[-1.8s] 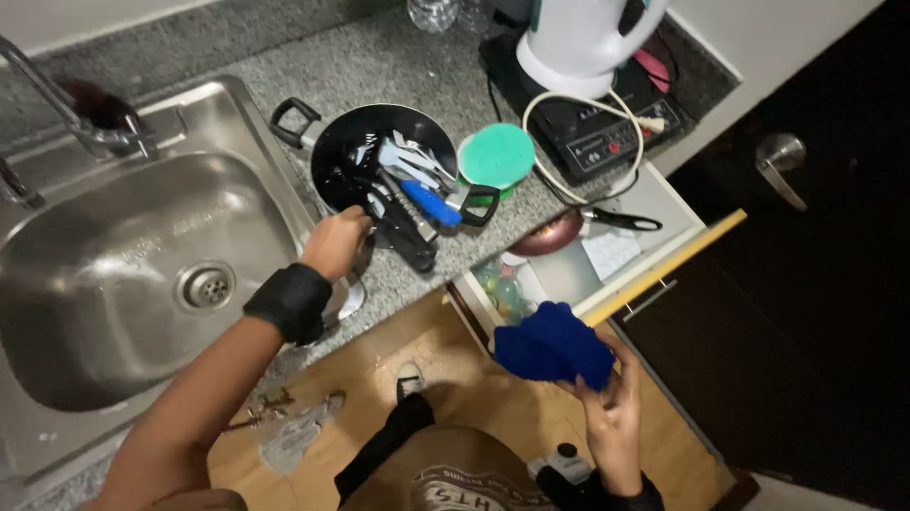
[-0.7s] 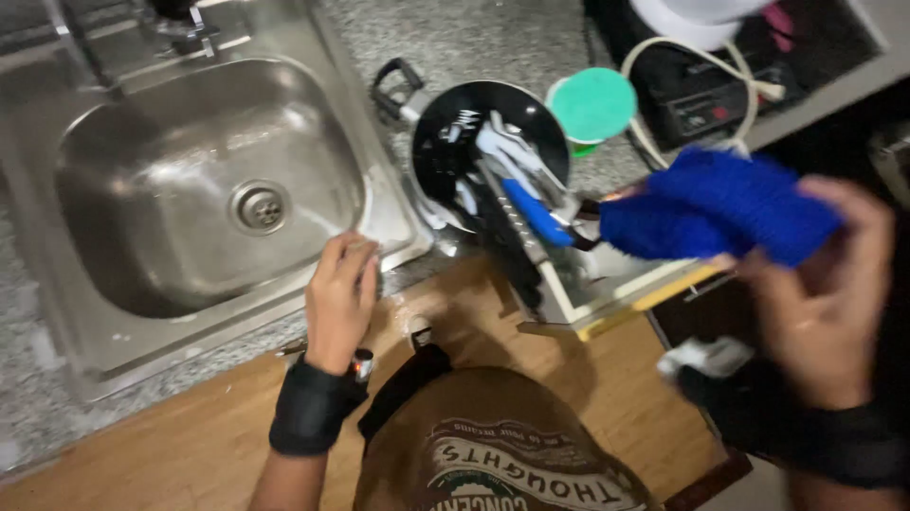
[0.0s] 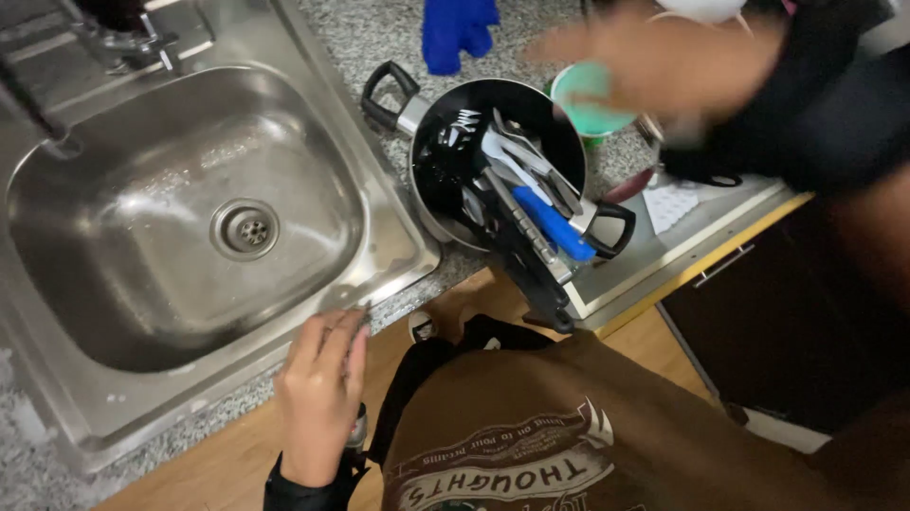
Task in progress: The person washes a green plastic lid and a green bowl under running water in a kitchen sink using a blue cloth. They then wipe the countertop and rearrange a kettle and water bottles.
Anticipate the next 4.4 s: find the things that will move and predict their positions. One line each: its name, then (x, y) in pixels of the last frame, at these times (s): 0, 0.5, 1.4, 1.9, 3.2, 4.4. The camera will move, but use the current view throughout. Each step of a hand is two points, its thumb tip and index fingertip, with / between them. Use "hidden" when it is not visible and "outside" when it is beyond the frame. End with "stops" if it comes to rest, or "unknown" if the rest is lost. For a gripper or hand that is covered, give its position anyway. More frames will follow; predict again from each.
black two-handled pot with utensils: (496, 163) (510, 200) (532, 197) (547, 202) (518, 180) (482, 208)
left hand: (362, 331)/(355, 312) (479, 348)/(490, 319) (506, 322)/(510, 294) (507, 313)/(512, 290) (485, 311)/(485, 279) (434, 256)/(415, 247)
right hand: (586, 119)/(557, 75) (514, 334)/(555, 257) (574, 281)/(582, 248) (588, 289)/(598, 269) (540, 302)/(528, 258) (572, 295)/(556, 257)

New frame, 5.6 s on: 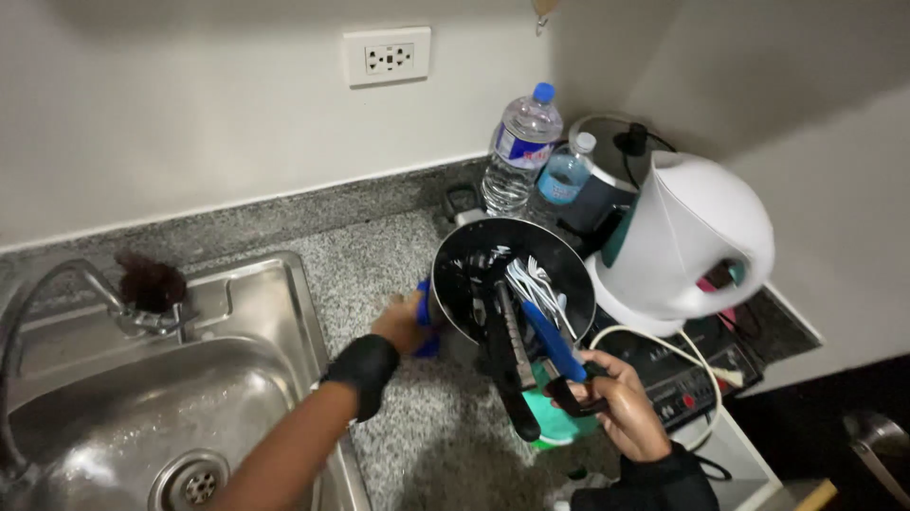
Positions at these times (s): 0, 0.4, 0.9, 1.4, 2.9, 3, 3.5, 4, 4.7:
blue cloth: (425, 315) (415, 299) (379, 348) (373, 358) (446, 397) (469, 399) (502, 404) (466, 389) (466, 389)
black two-handled pot with utensils: (510, 288) (507, 273) (452, 253) (457, 255) (481, 245) stops
round green scouring pad: (555, 412) (555, 412) (555, 412) (555, 412) (555, 412) (555, 412) (577, 363) (598, 346) (576, 367)
left hand: (425, 317)/(420, 305) (430, 329)/(420, 321) (372, 338)/(366, 330) (366, 364)/(354, 335) (439, 403)/(430, 371) (460, 401)/(455, 369) (524, 384)/(513, 375) (544, 400)/(518, 359) (541, 387)/(533, 383)
right hand: (586, 389)/(570, 360) (577, 362)/(561, 340) (502, 309)/(484, 307) (485, 308)/(469, 299) (561, 334)/(569, 301) (590, 360)/(597, 343) (601, 382)/(609, 383) (621, 358)/(623, 336) (618, 377)/(614, 355)

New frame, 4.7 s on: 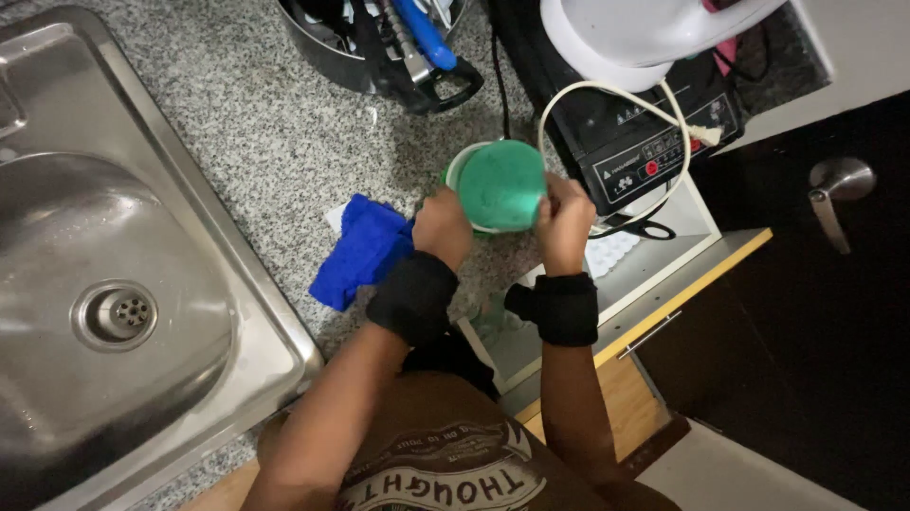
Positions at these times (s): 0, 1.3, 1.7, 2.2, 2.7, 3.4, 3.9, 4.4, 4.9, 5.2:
round green scouring pad: (502, 185) (257, 287) (76, 319) (76, 319) (76, 319) (76, 319) (76, 319) (54, 314) outside outside
chrome faucet handle: outside outside outside (28, 99) (46, 94) outside outside stops
left hand: (458, 209)/(449, 204) (169, 316)/(158, 273) outside (23, 198)/(1, 146) outside (96, 254)/(88, 222) (112, 271)/(112, 242) (87, 265)/(94, 240) (39, 293)/(57, 278) outside
right hand: (548, 199)/(548, 172) (218, 300)/(223, 276) (39, 267)/outside (36, 80)/(84, 102) (58, 89)/(59, 72) outside/(35, 55) outside outside (43, 261)/(9, 209) (51, 277)/outside

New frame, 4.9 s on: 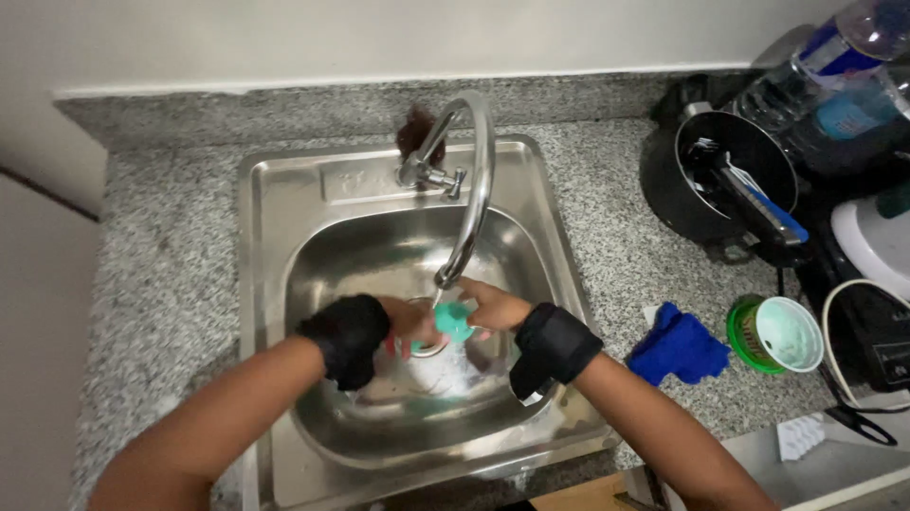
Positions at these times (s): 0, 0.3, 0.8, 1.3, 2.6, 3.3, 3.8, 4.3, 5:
round green scouring pad: (449, 321) (423, 332) (416, 294) (420, 301) (421, 307) (416, 288) (426, 295) (427, 296) (433, 298)
left hand: (446, 344)/(433, 334) (432, 307)/(432, 303) (429, 319)/(405, 281) (412, 294)/(414, 279) (408, 299)/(422, 282) (415, 296)/(416, 276) (416, 279)/(411, 265) (426, 296)/(421, 282) (436, 307)/(433, 281)
right hand: (461, 322)/(444, 279) (428, 332)/(412, 298) (429, 290)/(421, 265) (422, 316)/(419, 272) (415, 304)/(402, 272) (427, 281)/(416, 275) (432, 312)/(431, 264) (425, 286)/(425, 275) (428, 291)/(427, 269)

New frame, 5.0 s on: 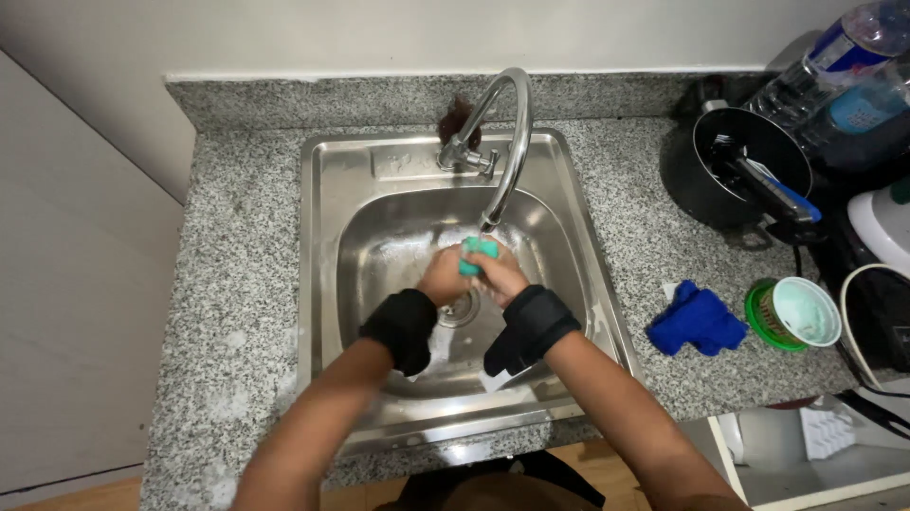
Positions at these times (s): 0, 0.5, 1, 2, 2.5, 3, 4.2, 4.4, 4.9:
round green scouring pad: (476, 255) (474, 243) (463, 255) (464, 251) (461, 245) (455, 246) (465, 243) (465, 245) (458, 243)
left hand: (474, 272)/(473, 249) (421, 268)/(425, 261) (450, 260)/(446, 249) (428, 255)/(429, 258) (459, 268)/(458, 258) (455, 259)/(442, 224) (433, 265)/(430, 246) (428, 265)/(426, 248) (427, 268)/(426, 252)
right hand: (468, 255)/(467, 238) (468, 250)/(460, 248) (468, 247)/(452, 234) (461, 260)/(448, 260) (452, 253)/(454, 227) (454, 252)/(450, 223) (449, 252)/(450, 237) (457, 241)/(454, 231) (447, 227)/(436, 199)

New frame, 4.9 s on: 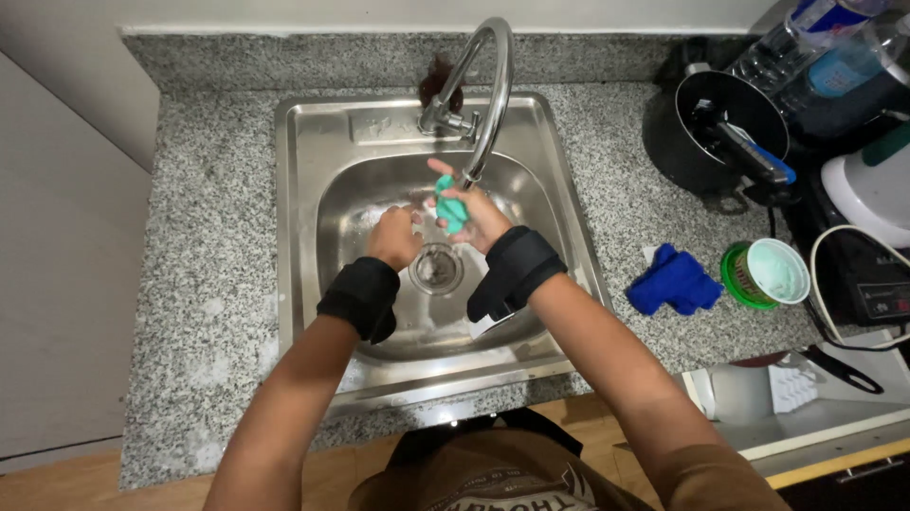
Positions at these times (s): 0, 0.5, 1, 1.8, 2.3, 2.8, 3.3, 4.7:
round green scouring pad: (451, 209) (449, 197) (455, 223) hidden hidden (471, 284) (600, 305) (780, 269)
left hand: (418, 237)/(416, 221) (418, 239)/(416, 229) (415, 242)/(414, 232) (399, 246)/(404, 239) (415, 247)/(419, 241) (429, 263)/(429, 246) (593, 332)/(604, 282) (750, 259)/(761, 241)
right hand: (440, 193)/(427, 163) (446, 191)/(441, 199) (449, 245)/(458, 208) (438, 199)/(441, 203) (461, 223)/(456, 222) (498, 279)/(484, 247) (595, 338)/(618, 271) (814, 279)/(830, 261)

